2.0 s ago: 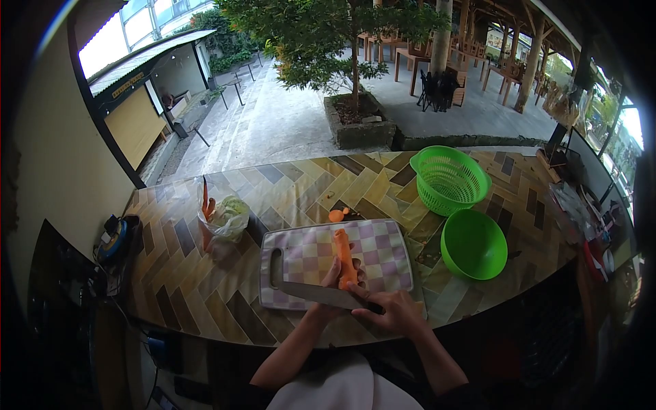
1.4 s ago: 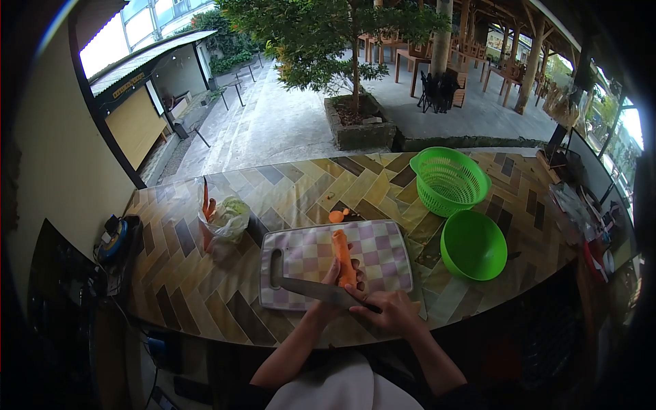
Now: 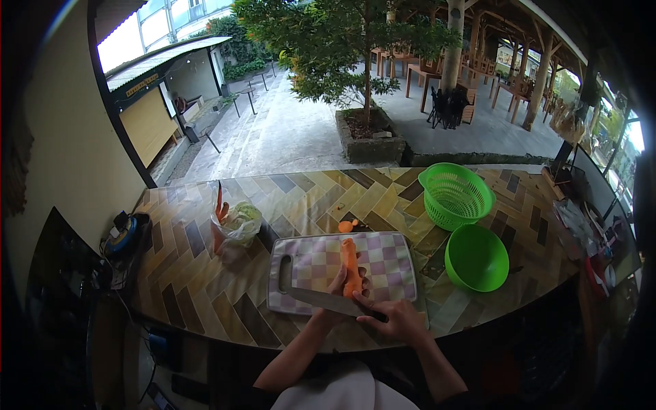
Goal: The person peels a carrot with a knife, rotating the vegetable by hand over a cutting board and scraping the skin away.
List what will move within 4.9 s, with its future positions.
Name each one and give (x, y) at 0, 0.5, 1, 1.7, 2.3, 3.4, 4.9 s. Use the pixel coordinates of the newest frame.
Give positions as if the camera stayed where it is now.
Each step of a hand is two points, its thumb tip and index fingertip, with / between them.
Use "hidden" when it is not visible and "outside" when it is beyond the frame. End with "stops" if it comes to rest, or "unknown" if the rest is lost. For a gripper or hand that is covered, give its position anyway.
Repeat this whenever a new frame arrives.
large orange carrot: (351, 269) (352, 269) (351, 269) (348, 268) (354, 269) (354, 269) (370, 281)
large kitchen knife: (336, 303) (336, 304) (337, 300) (348, 273) (338, 304) (338, 302) (424, 257)
left hand: (341, 266)/(359, 257) (341, 266)/(360, 257) (340, 266)/(358, 257) (338, 265)/(358, 257) (341, 266)/(363, 258) (342, 267)/(365, 259) (361, 273)/(377, 272)
right hand: (360, 322)/(356, 294) (360, 321)/(357, 294) (355, 320)/(354, 296) (367, 309)/(364, 291) (356, 323)/(356, 293) (357, 321)/(357, 292) (426, 281)/(436, 288)

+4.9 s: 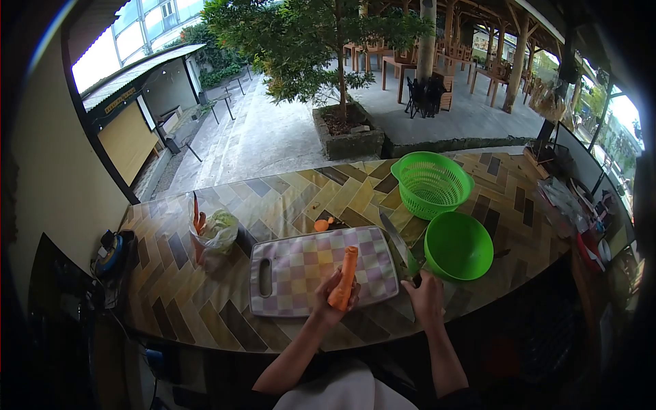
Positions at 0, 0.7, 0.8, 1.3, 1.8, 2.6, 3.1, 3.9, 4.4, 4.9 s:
large orange carrot: (346, 279) (347, 277) (346, 279) (354, 282) (354, 284) (354, 283) (353, 281) (349, 277) (353, 279) (365, 278)
large kitchen knife: (402, 249) (326, 296) (332, 290) (336, 283) (334, 286) (336, 285) (339, 283) (400, 259) (406, 243) (347, 280)
left hand: (337, 272)/(353, 269) (338, 273)/(353, 263) (338, 274)/(354, 264) (351, 295)/(360, 281) (344, 282)/(361, 275) (344, 283)/(355, 274) (343, 285)/(355, 280) (336, 268)/(356, 257) (342, 271)/(356, 261) (355, 290)/(363, 270)
right hand: (406, 274)/(418, 279) (359, 318)/(357, 301) (360, 313)/(358, 300) (341, 320)/(358, 300) (340, 321)/(359, 301) (345, 312)/(358, 300) (346, 306)/(355, 304) (401, 276)/(412, 273) (394, 279)/(407, 268) (353, 321)/(373, 293)

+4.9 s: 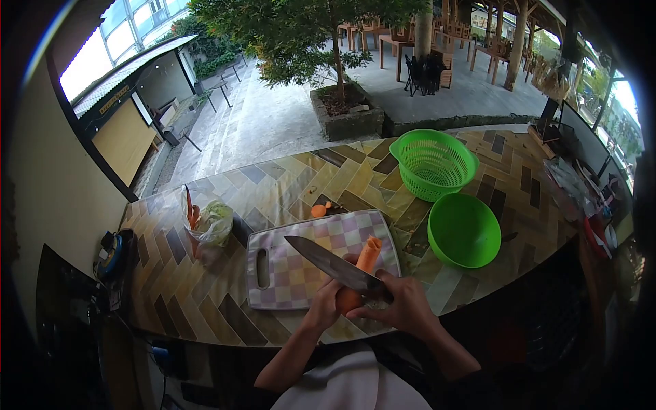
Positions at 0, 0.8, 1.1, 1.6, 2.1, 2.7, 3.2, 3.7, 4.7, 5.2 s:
large orange carrot: (363, 270) (359, 268) (357, 268) (351, 266) (352, 259) (342, 252) (342, 258) (345, 261) stops
large kitchen knife: (343, 272) (341, 268) (341, 266) (387, 235) (402, 242) (347, 265) (322, 301) (321, 301) (320, 304) (314, 299)
left hand: (352, 283)/(361, 260) (345, 271)/(356, 258) (342, 272)/(352, 259) (341, 258)/(355, 248) (341, 254)/(356, 242) (333, 251)/(345, 245) (332, 255)/(347, 250) (335, 257)/(349, 254) (341, 260)/(354, 258) (339, 261)/(350, 259)
right hand: (350, 317)/(373, 285) (348, 295)/(358, 287) (347, 293)/(356, 294) (385, 261)/(394, 262) (401, 263)/(414, 256) (379, 288)/(371, 267) (347, 313)/(341, 283) (342, 312)/(341, 277) (343, 313)/(337, 283) (338, 311)/(331, 287)

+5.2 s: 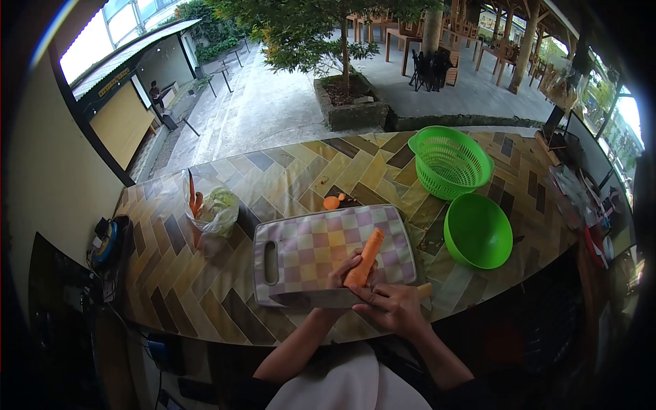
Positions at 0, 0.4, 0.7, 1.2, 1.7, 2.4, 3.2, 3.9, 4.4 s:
large kitchen knife: (332, 298) (347, 296) (339, 302) (340, 305) (335, 299) (340, 305) (335, 293) (334, 301) (331, 298)
right hand: (356, 310)/(351, 285) (373, 306)/(372, 275) (363, 313)/(359, 280) (365, 314)/(358, 285) (360, 310)/(357, 287) (365, 316)/(361, 285) (361, 309)/(358, 287) (362, 317)/(364, 283) (359, 312)/(358, 287)

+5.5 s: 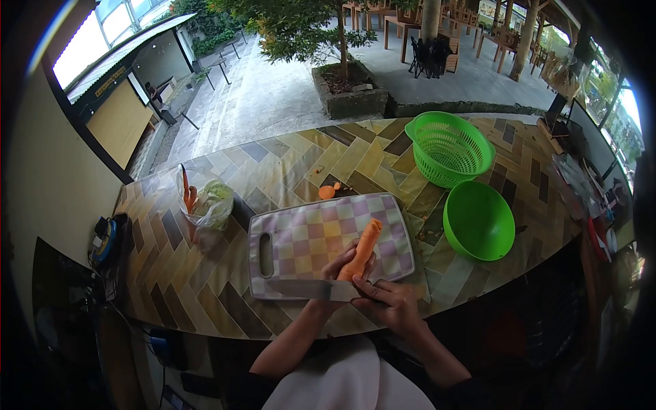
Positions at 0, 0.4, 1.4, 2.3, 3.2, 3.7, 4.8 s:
large orange carrot: (362, 253) (354, 250) (356, 265) (356, 263) (359, 252) (366, 249) (365, 252)
large kitchen knife: (329, 290) (355, 249) (324, 327) (322, 314) (388, 236) (415, 229) (419, 230)
left hand: (352, 251)/(370, 244) (340, 247)/(362, 242) (337, 259)/(371, 249) (337, 259)/(370, 248) (346, 250)/(373, 230) (354, 240)/(383, 231) (348, 241)/(379, 237)
right hand: (356, 305)/(355, 277) (368, 289)/(375, 260) (355, 337)/(347, 302) (351, 326)/(349, 301) (404, 270)/(394, 253) (426, 246)/(431, 230) (424, 248)/(434, 252)

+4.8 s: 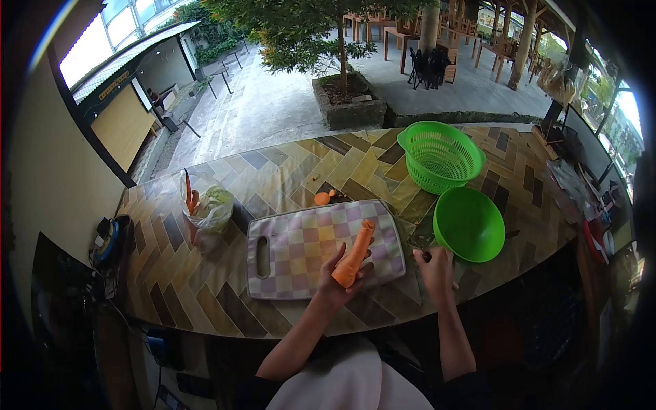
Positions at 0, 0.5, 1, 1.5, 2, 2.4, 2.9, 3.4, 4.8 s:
large kitchen knife: (410, 235) (413, 239) (340, 300) (336, 300) (332, 294) (331, 292) (337, 273) (330, 292) (331, 281)
left hand: (340, 243)/(370, 240) (346, 251)/(364, 245) (345, 253)/(358, 242) (348, 255)/(359, 244) (351, 255)/(361, 244) (350, 253)/(361, 244) (350, 256)/(361, 246) (341, 253)/(360, 246) (349, 258)/(364, 249)
right hand: (414, 252)/(425, 255) (415, 252)/(429, 237) (365, 312)/(364, 275) (361, 311)/(357, 280) (359, 307)/(350, 283) (357, 307)/(352, 279) (357, 295)/(358, 269) (356, 306)/(356, 273) (357, 301)/(355, 272)

